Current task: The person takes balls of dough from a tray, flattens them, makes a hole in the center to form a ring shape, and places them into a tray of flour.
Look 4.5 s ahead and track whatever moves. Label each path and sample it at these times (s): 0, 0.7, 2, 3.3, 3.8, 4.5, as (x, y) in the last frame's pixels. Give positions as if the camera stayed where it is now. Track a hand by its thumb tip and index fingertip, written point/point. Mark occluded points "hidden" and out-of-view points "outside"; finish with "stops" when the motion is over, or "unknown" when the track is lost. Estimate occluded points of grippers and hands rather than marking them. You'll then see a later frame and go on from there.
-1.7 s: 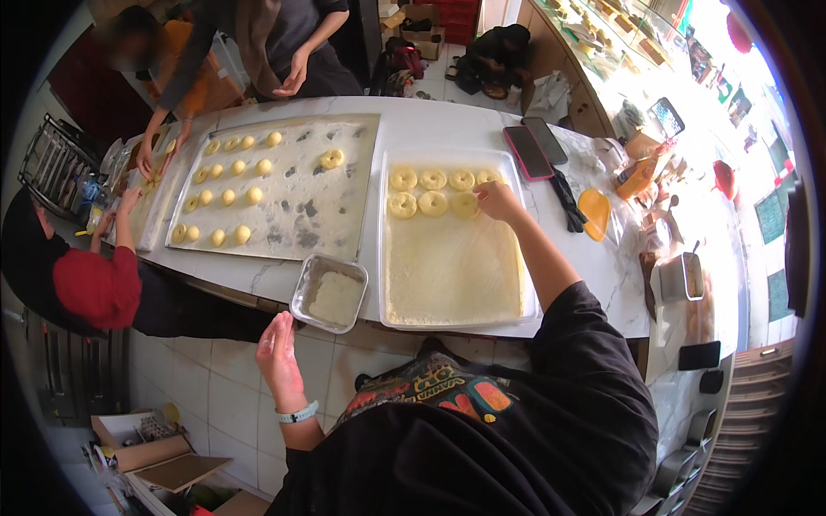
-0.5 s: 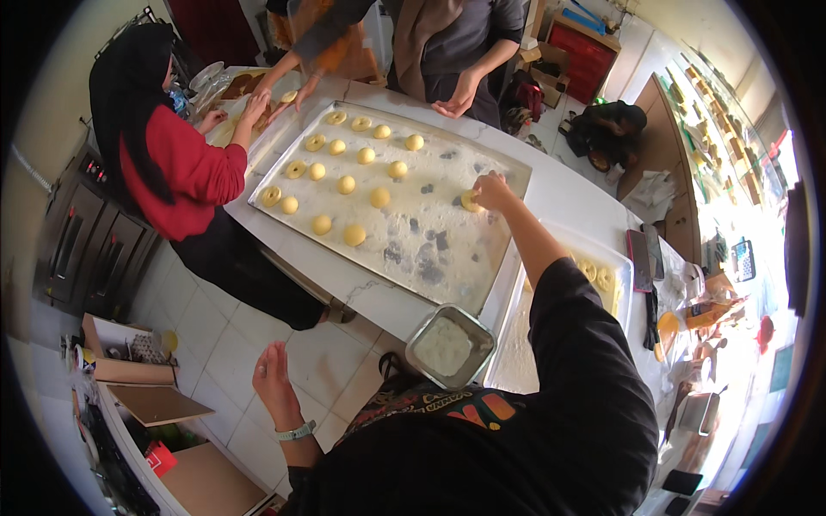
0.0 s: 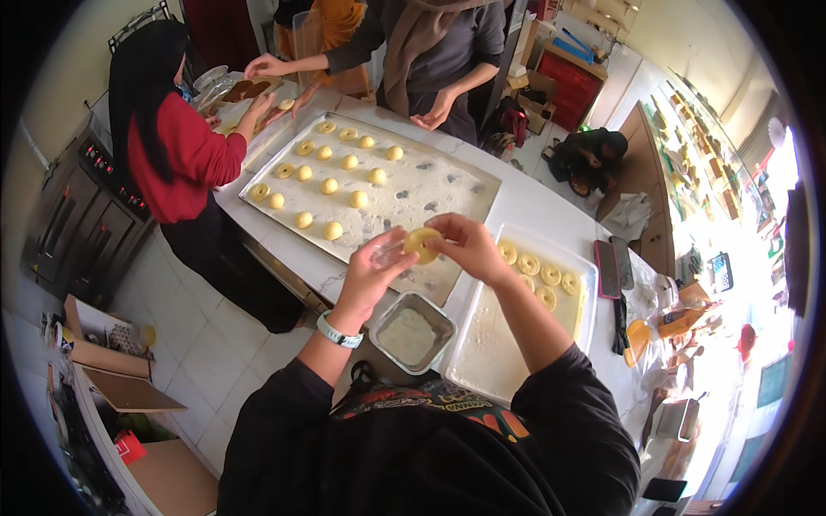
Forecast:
yellow dough ring: (422, 245) (469, 350) (336, 495) (564, 308) stops
left hand: (410, 256)/(404, 236) (459, 338)/(459, 328) (339, 487)/(339, 473) (438, 294)/(448, 294) (383, 290)/(395, 291) (395, 289)/(407, 291)
right hand: (432, 242)/(430, 227) (483, 344)/(475, 325) (373, 480)/(355, 472) (563, 311)/(560, 305) (570, 309)/(569, 293) (561, 315)/(565, 303)

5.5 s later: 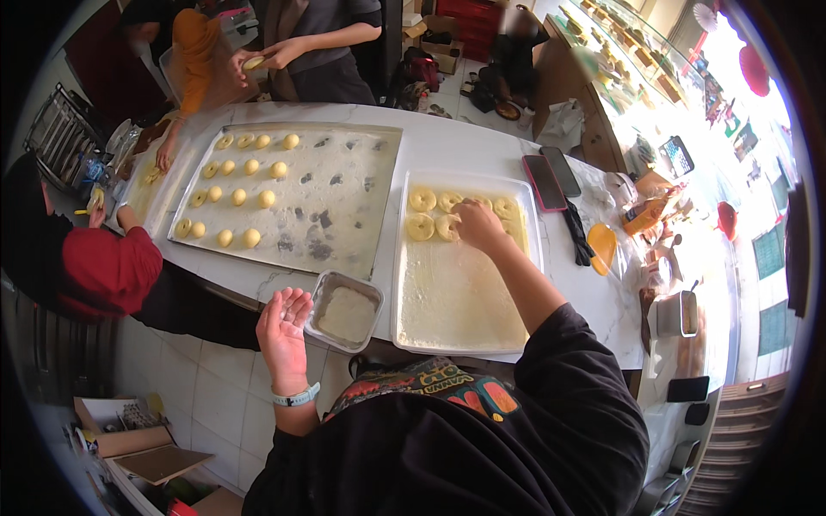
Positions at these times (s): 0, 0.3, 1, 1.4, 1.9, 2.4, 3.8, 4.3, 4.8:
yellow dough ring: (449, 227) (448, 228) (368, 282) (365, 280) (383, 282) (396, 282) (404, 287) (428, 280) (448, 226)
left hand: (273, 297)/(286, 292) (257, 317)/(270, 310) (334, 271)/(377, 269) (355, 279)/(366, 263) (370, 273)/(373, 261) (387, 269)/(393, 262) (401, 269)/(406, 269) (410, 273)/(408, 259) (344, 282)/(348, 275)
right hand: (453, 226)/(455, 214) (445, 235)/(456, 219) (391, 292)/(384, 273) (386, 273)/(378, 255) (399, 272)/(391, 253) (412, 275)/(405, 257) (421, 280)/(413, 261) (436, 272)/(427, 261) (451, 226)/(448, 214)

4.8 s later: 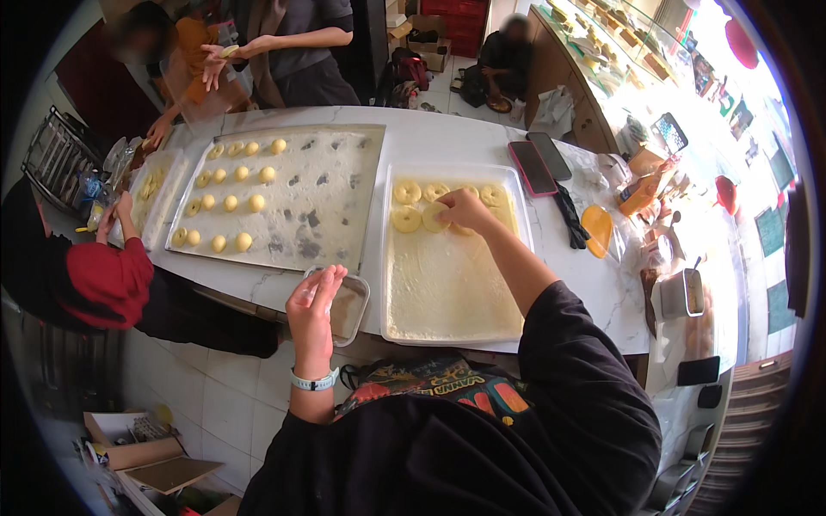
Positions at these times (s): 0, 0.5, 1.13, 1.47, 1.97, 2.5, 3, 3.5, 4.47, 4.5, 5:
left hand: (329, 275)/(334, 268) (302, 297)/(306, 291) (302, 297)/(305, 290) (296, 284)/(300, 278) unknown
right hand: (441, 217)/(438, 205) (445, 232)/(439, 202) (441, 237)/(434, 208) (445, 235)/(436, 205) (454, 229)/(446, 206) (458, 224)/(445, 198) (346, 318)/(340, 308) (347, 322)/(347, 316) (264, 223)/(261, 200) (264, 222)/(261, 199) (270, 211)/(264, 195)

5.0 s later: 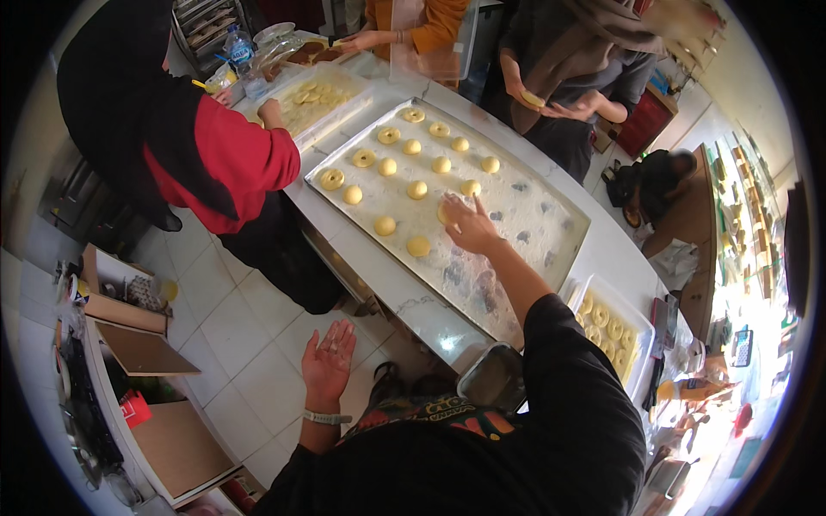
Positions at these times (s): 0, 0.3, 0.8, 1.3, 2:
yellow dough ball: (448, 213) (449, 215) (453, 221) (457, 301) (496, 326)
left hand: (314, 332)/(337, 322) (312, 336)/(332, 325) (344, 318)/(365, 309) (451, 301)/(456, 303) (494, 325)/(493, 308)
right hand: (449, 222)/(449, 200) (466, 215)/(457, 211) (448, 231)/(456, 215) (462, 318)/(469, 300) (506, 325)/(509, 309)

